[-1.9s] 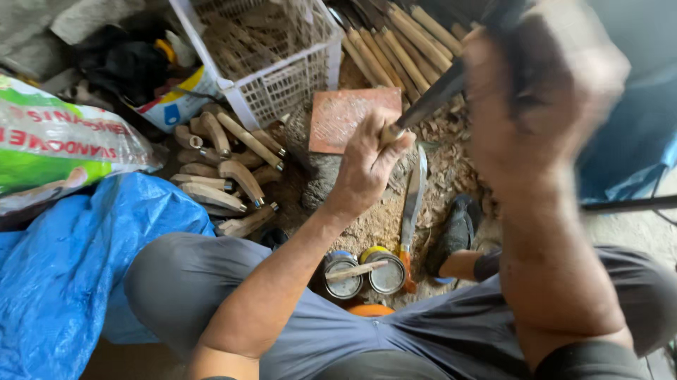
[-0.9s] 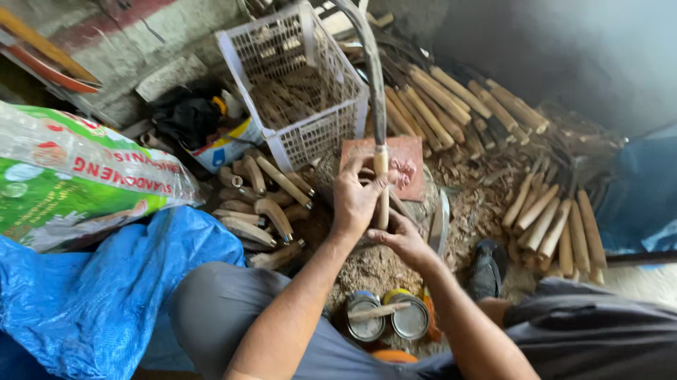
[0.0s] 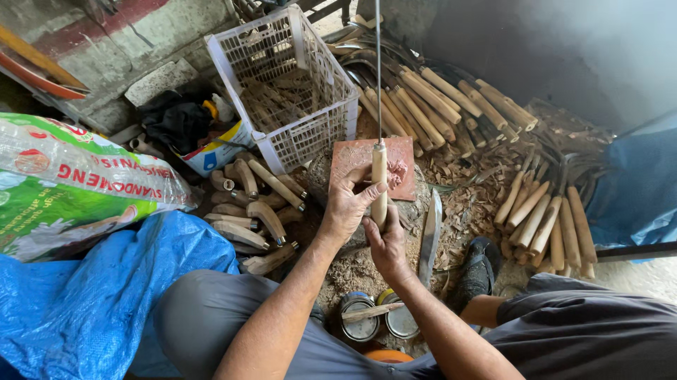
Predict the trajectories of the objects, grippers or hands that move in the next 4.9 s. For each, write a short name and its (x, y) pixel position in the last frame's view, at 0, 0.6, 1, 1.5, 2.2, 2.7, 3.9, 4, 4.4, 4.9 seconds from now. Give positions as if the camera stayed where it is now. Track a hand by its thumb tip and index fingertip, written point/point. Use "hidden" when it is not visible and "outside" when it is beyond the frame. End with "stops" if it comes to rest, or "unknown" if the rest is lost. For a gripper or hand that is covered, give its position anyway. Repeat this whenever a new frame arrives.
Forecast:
curved sickle with wooden handle: (379, 106) (414, 101) (424, 110) (435, 122) (517, 136) (428, 155) (385, 121) (387, 122) (374, 112) (385, 104)
left hand: (384, 187)/(381, 167) (385, 186)/(389, 169) (397, 186)/(399, 189) (405, 191)/(399, 183) (451, 176)/(457, 160) (397, 219)/(396, 198) (394, 197)/(390, 187) (396, 199)/(392, 189) (382, 191)/(380, 176) (356, 180)/(364, 179)
right hand: (366, 219)/(373, 207) (467, 86)/(455, 63) (448, 64)/(445, 72) (442, 93)/(441, 109) (470, 139)/(474, 153) (417, 166)/(424, 172) (371, 232)/(368, 206) (368, 234)/(363, 217) (365, 221)/(365, 219) (369, 213)/(373, 203)

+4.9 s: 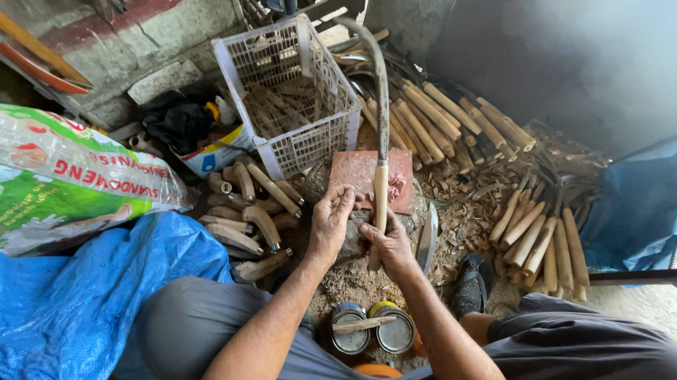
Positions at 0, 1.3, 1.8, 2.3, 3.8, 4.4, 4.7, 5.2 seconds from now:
curved sickle with wooden handle: (383, 121) (332, 152) (357, 152) (373, 161) (384, 174) (371, 169) (374, 173) (388, 182)
small narrow putty spatula: hidden (384, 216) (401, 202) (401, 207) (401, 222) (400, 219) (395, 225) (399, 230)
left hand: (351, 193)/(358, 193) (324, 160)/(348, 157) (351, 166)/(375, 167) (364, 171)/(388, 175) (378, 188)/(397, 186) (364, 179)/(388, 182) (367, 183)/(390, 184) (379, 196)/(401, 194)
right hand: (362, 225)/(367, 216) (391, 237)/(397, 222) (416, 220)/(411, 205) (409, 222)/(407, 209) (408, 238)/(405, 229) (406, 237)/(406, 225) (399, 240)/(403, 232) (407, 238)/(408, 246)

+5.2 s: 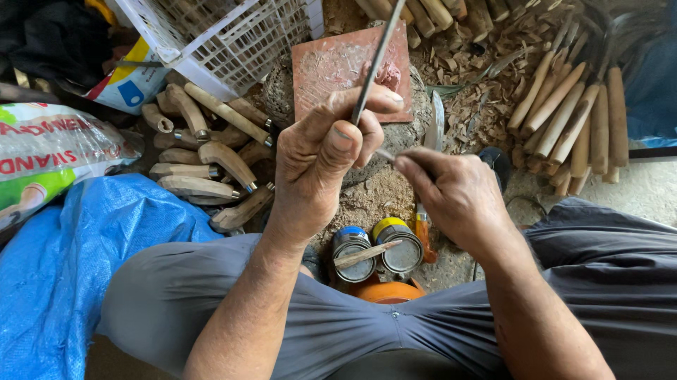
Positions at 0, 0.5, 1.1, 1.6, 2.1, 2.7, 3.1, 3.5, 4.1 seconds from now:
curved sickle with wooden handle: (361, 103) (299, 80) (289, 70) (248, 85) (279, 105) (331, 138) (310, 118) (295, 100) (292, 86)
small narrow putty spatula: (392, 158) (404, 123) (400, 128) (409, 127) (372, 145) (397, 141) (412, 110) (371, 138) (364, 153)
left hand: (347, 142)/(389, 116) (279, 103)/(332, 89) (269, 98)/(317, 92) (270, 106)/(291, 72) (293, 127)/(325, 89) (343, 162)/(381, 131) (329, 138)/(375, 95) (282, 112)/(337, 96) (281, 105)/(312, 103)
right hand: (406, 161)/(408, 168) (411, 131)/(412, 125) (407, 133)/(404, 124) (413, 135)/(413, 124) (389, 152)/(378, 135) (385, 153)/(383, 141) (421, 112)/(419, 92) (393, 153)/(377, 135) (382, 166)/(369, 151)

